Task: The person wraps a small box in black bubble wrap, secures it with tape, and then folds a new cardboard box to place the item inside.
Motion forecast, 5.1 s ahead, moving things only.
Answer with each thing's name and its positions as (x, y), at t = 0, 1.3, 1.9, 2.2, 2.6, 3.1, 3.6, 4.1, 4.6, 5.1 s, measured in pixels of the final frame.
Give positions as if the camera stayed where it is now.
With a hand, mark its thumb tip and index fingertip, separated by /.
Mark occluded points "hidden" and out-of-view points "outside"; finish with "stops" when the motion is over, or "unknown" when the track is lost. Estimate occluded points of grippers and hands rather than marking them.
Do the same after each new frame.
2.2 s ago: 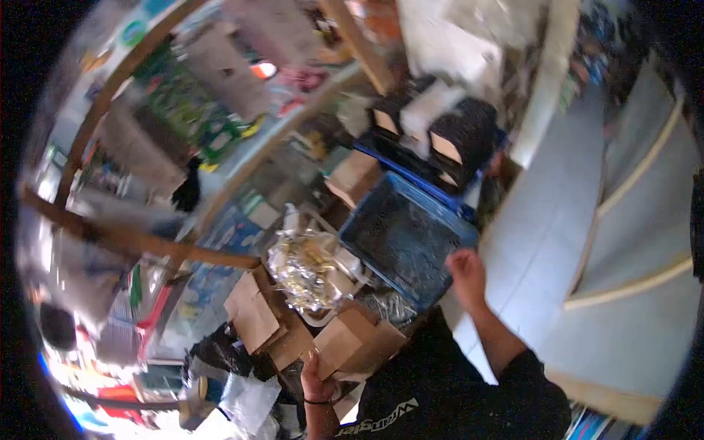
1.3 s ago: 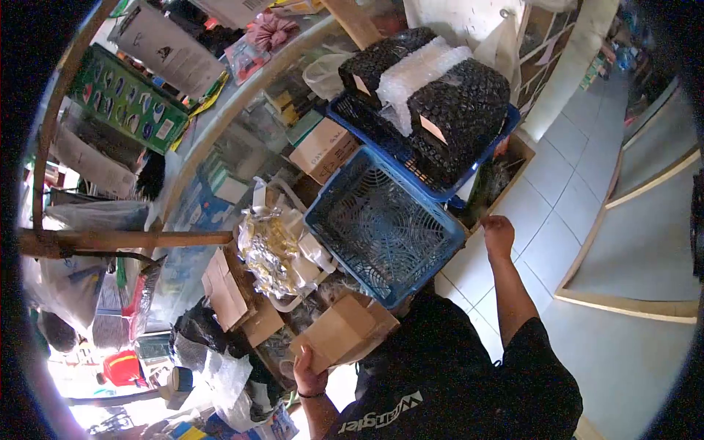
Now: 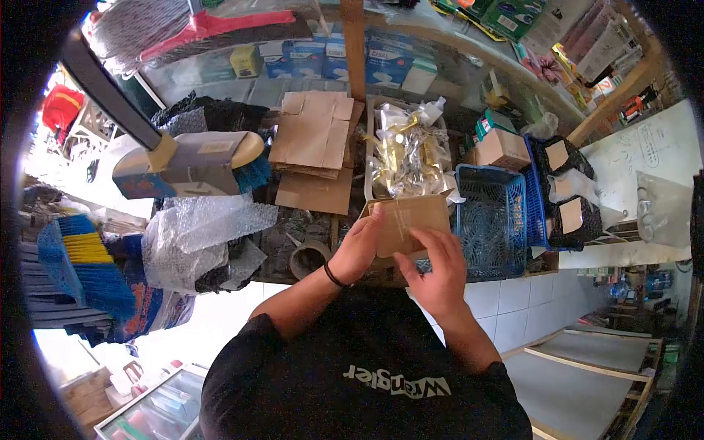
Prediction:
small brown cardboard box: (409, 227) (390, 230) (408, 232) (407, 238) (421, 243) (403, 235) (374, 249) (382, 254) (378, 246) (379, 243)
left hand: (376, 205)/(405, 219) (349, 204)/(365, 207) (369, 209)/(379, 213) (371, 214)/(380, 217) (391, 217)/(402, 230) (410, 251)/(407, 249) (394, 286)/(390, 277) (376, 268)/(377, 256) (362, 243)/(357, 214) (365, 239)/(361, 208)
right hand: (403, 254)/(415, 234) (502, 287)/(501, 282) (522, 280)/(526, 276) (515, 287)/(528, 276) (514, 291)/(526, 276) (501, 270)/(502, 264) (404, 261)/(418, 242) (406, 251)/(412, 248) (398, 242)/(410, 228) (398, 244)/(414, 224)

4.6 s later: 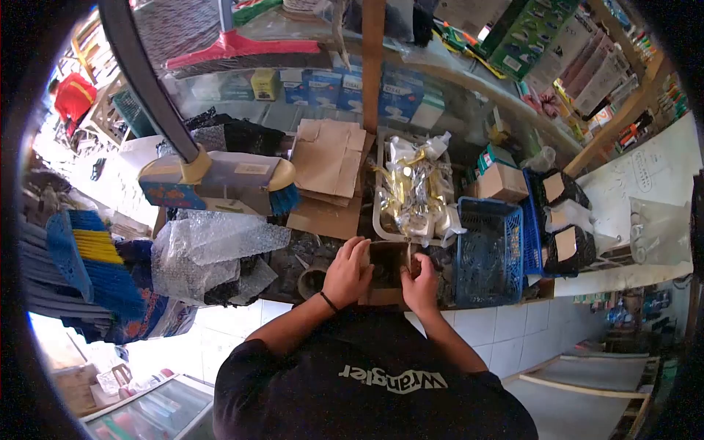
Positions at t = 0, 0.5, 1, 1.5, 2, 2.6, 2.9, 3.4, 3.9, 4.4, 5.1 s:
left hand: (370, 267)/(368, 241) (373, 264)/(371, 235) (380, 266)/(381, 251) (389, 263)/(386, 233) (371, 257)/(372, 236) (391, 267)/(374, 237) (375, 265)/(361, 235) (358, 259)/(363, 233) (359, 239)/(374, 235) (346, 239)/(373, 245) (352, 243)/(379, 248)
right hand: (403, 269)/(414, 255) (403, 270)/(418, 252) (397, 301)/(404, 286) (384, 298)/(395, 271) (381, 293)/(389, 270) (398, 282)/(394, 276) (403, 286)/(405, 278) (400, 281)/(401, 267) (405, 278)/(416, 259) (401, 277)/(405, 261) (374, 305)/(396, 258)

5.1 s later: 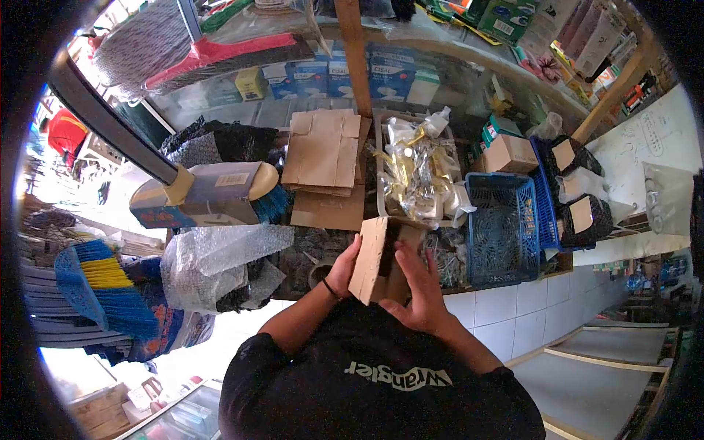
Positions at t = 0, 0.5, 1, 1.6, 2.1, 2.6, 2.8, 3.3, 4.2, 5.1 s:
roll of clear packing tape: (320, 276) (320, 276) (320, 276) (320, 276) (320, 276) (320, 276) (320, 276) (320, 276) (327, 277) (402, 278)
left hand: (356, 234)/(386, 237) (359, 234)/(385, 237) (359, 235)/(385, 239) (356, 237)/(385, 240) (369, 246)/(369, 224) (379, 262)/(369, 228) (391, 279)/(392, 239) (404, 278)/(416, 261) (329, 289)/(328, 302) (394, 273)/(378, 255)
right hand: (382, 300)/(400, 249) (413, 267)/(432, 231) (416, 266)/(412, 242) (434, 249)/(450, 224) (427, 259)/(433, 242) (417, 261)/(420, 249) (428, 253)/(413, 248) (425, 252)/(421, 250) (408, 257)/(413, 235) (396, 260)/(381, 254)

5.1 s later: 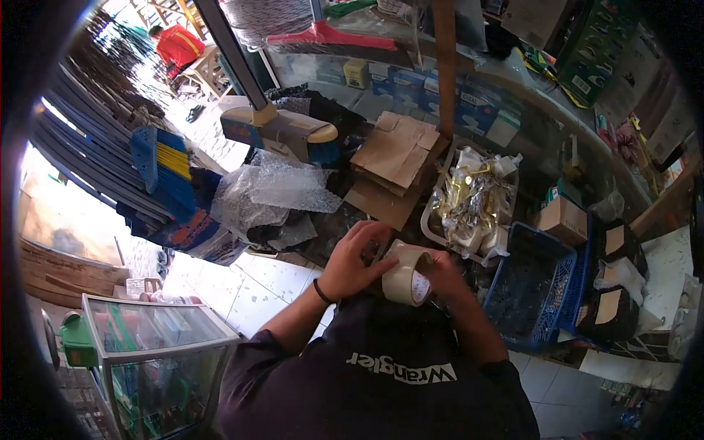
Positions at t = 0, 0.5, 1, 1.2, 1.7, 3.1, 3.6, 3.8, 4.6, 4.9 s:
roll of clear packing tape: (407, 275) (390, 307) (345, 326) (338, 328) (322, 327) (367, 311) (385, 311) (385, 312) (390, 310) (389, 307)
black-handled scissors: (348, 238) (348, 238) (348, 238) (348, 238) (348, 238) (427, 233) (459, 246) (453, 252) stops
left hand: (397, 257)/(391, 236) (387, 279)/(383, 274) (324, 280)/(320, 281) (309, 281)/(306, 281) (289, 289)/(293, 290) (369, 259)/(370, 263) (418, 262)/(410, 265) stops
right hand: (410, 259)/(401, 249) (391, 287)/(386, 286) (351, 311)/(334, 304) (339, 311)/(323, 304) (340, 285)/(336, 280) (416, 252)/(415, 229) (421, 273)/(442, 246) (420, 276)/(438, 248) (423, 271)/(438, 245) (425, 267)/(438, 243)

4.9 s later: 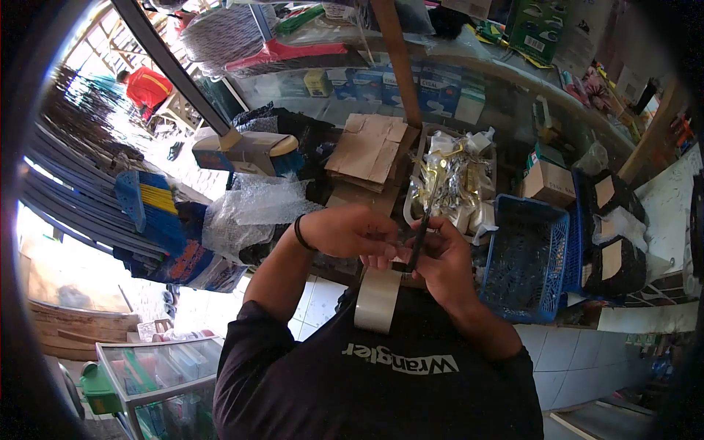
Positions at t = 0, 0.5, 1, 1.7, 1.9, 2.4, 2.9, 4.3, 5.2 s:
roll of clear packing tape: (377, 299) (401, 284) (398, 284) (388, 296) (390, 297) stops
black-handled scissors: (421, 234) (443, 239) (447, 263) (432, 279) (436, 280) (470, 284) (458, 285) (454, 277) (450, 275)
left hand: (394, 252)/(388, 257) (395, 265)/(391, 269) (391, 251)/(390, 253) (394, 256)/(391, 260) (399, 256)/(396, 262) (412, 259)/(403, 262) (413, 260)/(397, 265) (414, 255)/(408, 259) (414, 257)/(405, 260)
right hand: (403, 253)/(413, 227) (414, 269)/(423, 234) (411, 295)/(423, 263) (404, 312)/(412, 281) (409, 313)/(416, 281) (475, 312)/(465, 274) (465, 308)/(452, 273) (464, 298)/(449, 270) (468, 299)/(451, 268)

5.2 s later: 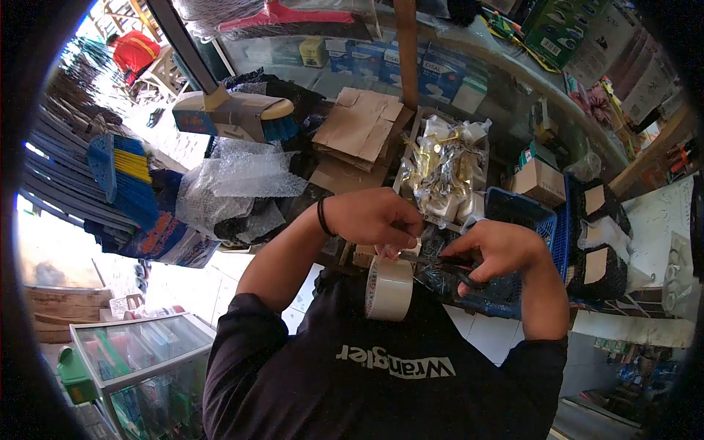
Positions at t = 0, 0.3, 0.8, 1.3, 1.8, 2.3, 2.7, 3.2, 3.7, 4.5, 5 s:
roll of clear packing tape: (388, 289) (389, 290) (387, 290) (385, 290) (386, 291) (385, 292) (381, 299) (359, 301) (300, 286) (199, 291) (194, 299)
black-handled scissors: (444, 265) (443, 264) (443, 263) (440, 265) (439, 268) (427, 264) (425, 267) (407, 264) (420, 236) (286, 241) (306, 224)
left hand: (413, 244)/(402, 247) (414, 245)/(405, 247) (410, 249)/(398, 247) (410, 251)/(401, 248) (412, 250)/(401, 248) (410, 252)/(404, 247) (407, 260)/(416, 253) (375, 241)/(385, 241) (290, 222)/(321, 222) (176, 245)/(212, 240) (167, 256)/(203, 256)
right hand: (465, 293)/(446, 258) (464, 291)/(446, 262) (463, 287)/(449, 264) (460, 295)/(446, 261) (459, 296)/(442, 260) (447, 290)/(429, 258) (448, 286)/(430, 263) (433, 281)/(408, 258) (433, 256)/(416, 239) (294, 261)/(303, 246) (313, 242)/(318, 227)

